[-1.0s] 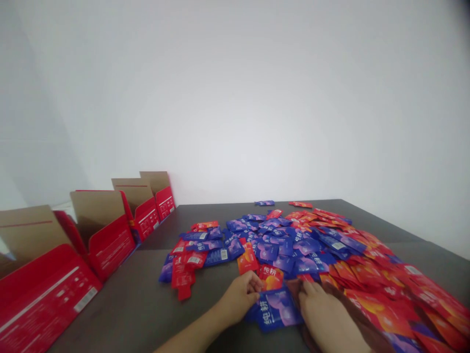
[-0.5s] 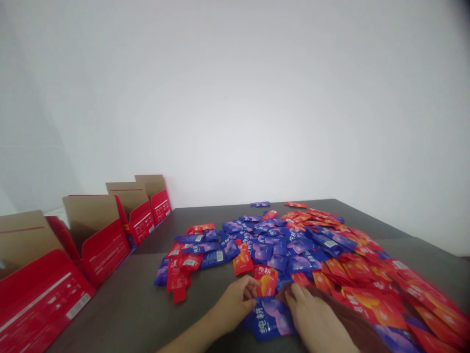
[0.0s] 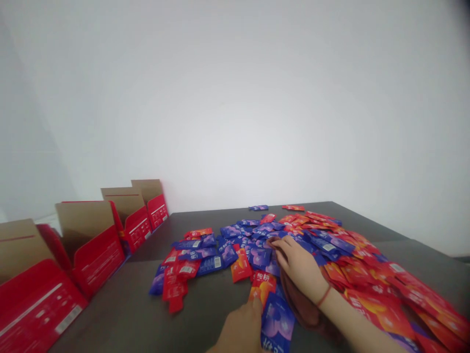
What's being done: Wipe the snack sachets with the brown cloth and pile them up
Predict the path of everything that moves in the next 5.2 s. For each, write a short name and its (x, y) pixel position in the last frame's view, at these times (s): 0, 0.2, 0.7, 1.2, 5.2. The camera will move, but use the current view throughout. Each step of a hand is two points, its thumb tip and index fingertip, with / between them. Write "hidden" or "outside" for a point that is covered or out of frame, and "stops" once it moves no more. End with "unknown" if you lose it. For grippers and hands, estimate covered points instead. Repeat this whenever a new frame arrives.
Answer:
brown cloth: (300, 296) (298, 295) (301, 298) (306, 303) (301, 264)
blue snack sachet: (277, 324) (275, 323) (269, 295) (258, 301) (201, 290)
left hand: outside/(263, 317) (265, 351)/(267, 319) (257, 321)/(259, 301) (245, 315)/(251, 297) (257, 285)/(255, 289)
right hand: (276, 256)/(270, 250) (272, 291)/(263, 261) (293, 272)/(278, 259) (274, 297)/(267, 292) (298, 237)/(285, 229)

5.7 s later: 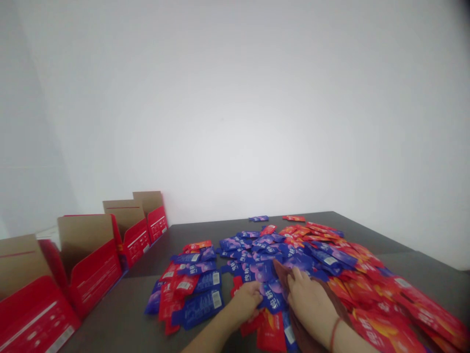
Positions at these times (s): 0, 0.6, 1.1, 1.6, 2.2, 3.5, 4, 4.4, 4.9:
brown cloth: (308, 309) (305, 321) (314, 310) (310, 311) (316, 314) (303, 316) (299, 323) (295, 330) (315, 323)
blue snack sachet: (275, 296) (269, 299) (276, 297) (272, 297) (273, 298) (274, 297) (271, 293) (283, 290) (285, 292)
left hand: (266, 298)/(268, 298) (265, 296)/(266, 300) (265, 299)/(268, 299) (266, 298)/(270, 299) (266, 297)/(269, 299) (266, 310)/(270, 291) (269, 303)/(269, 287) (265, 302)/(270, 291) (264, 303)/(274, 298)
right hand: (293, 290)/(284, 284) (288, 300)/(279, 294) (302, 298)/(289, 288) (297, 303)/(283, 292) (300, 309)/(283, 296) (299, 309)/(286, 290) (294, 294)/(284, 284) (277, 318)/(269, 317) (283, 316)/(270, 309)

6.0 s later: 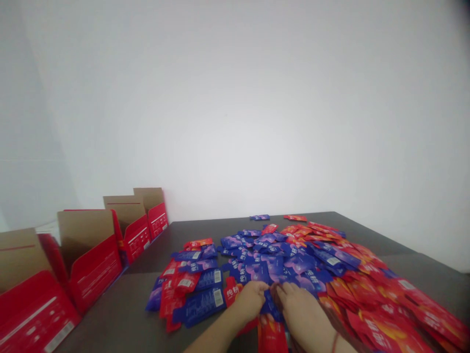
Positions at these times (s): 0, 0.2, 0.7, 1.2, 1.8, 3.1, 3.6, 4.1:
brown cloth: (308, 319) (320, 327) (326, 331) (320, 320) (318, 321) (311, 320) (312, 318) (313, 315)
blue snack sachet: (279, 294) (287, 295) (287, 297) (281, 297) (281, 295) (201, 284) (191, 309) (191, 309)
red snack sachet: (234, 293) (234, 293) (234, 293) (234, 293) (234, 293) (234, 293) (234, 293) (268, 301)
left hand: (271, 300)/(279, 299) (269, 298)/(276, 298) (270, 298)/(277, 299) (270, 299)/(278, 300) (271, 300)/(278, 302) (186, 277)/(186, 280) (228, 306)/(243, 283) (246, 296)/(245, 293)
right hand: (289, 301)/(277, 295) (292, 324)/(273, 312) (301, 329)/(278, 311) (288, 305)/(276, 296) (285, 303)/(274, 296) (300, 330)/(290, 307) unknown

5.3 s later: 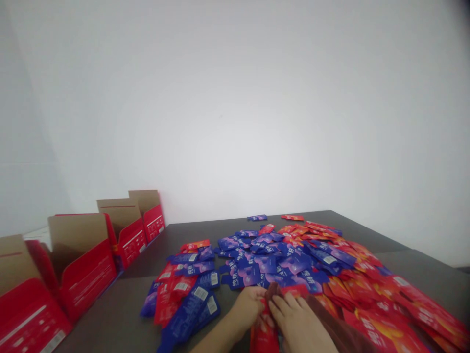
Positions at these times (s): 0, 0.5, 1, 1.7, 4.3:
brown cloth: (316, 316) (331, 319) (336, 322) (318, 318) hidden
left hand: (271, 309)/(276, 304) (267, 310)/(275, 304) (268, 308)/(274, 303) (268, 308)/(274, 306) (268, 303)/(268, 296)
right hand: (284, 322)/(270, 303) (317, 330)/(294, 304) (325, 338)/(300, 308) (287, 328)/(272, 307) unknown

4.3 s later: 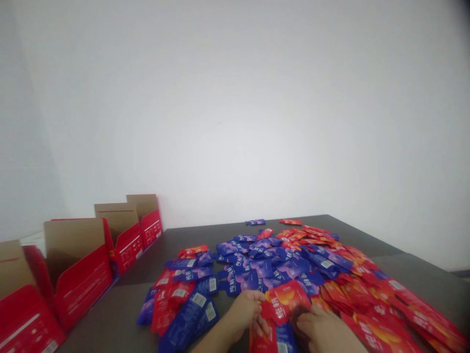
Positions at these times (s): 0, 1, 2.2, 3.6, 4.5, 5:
brown cloth: hidden (307, 313) (297, 313) (300, 321) (306, 325) hidden
red snack sachet: (285, 302) (278, 302) (266, 295) (273, 293) (281, 297) (229, 277)
left hand: (266, 309)/(267, 302) (264, 299)/(267, 294) (258, 297)/(251, 287) (264, 308)/(270, 304) (265, 305)/(268, 310) (213, 268)/(221, 273)

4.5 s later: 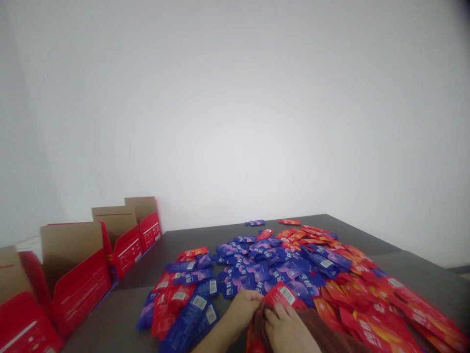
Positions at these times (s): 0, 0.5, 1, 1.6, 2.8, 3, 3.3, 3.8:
brown cloth: (307, 326) hidden hidden (300, 344) (313, 330) (315, 333) (326, 326) (314, 320)
red snack sachet: (281, 298) (229, 279) (184, 294) (192, 291) stops
red snack sachet: (254, 337) (254, 337) (262, 325) (267, 318) (263, 335) stops
blue snack sachet: hidden (279, 299) (279, 299) (279, 299) hidden hidden (278, 313) (279, 313)
left hand: (266, 307)/(269, 311) (213, 271)/(221, 275) (214, 294)/(218, 277) (250, 296)/(256, 289) unknown

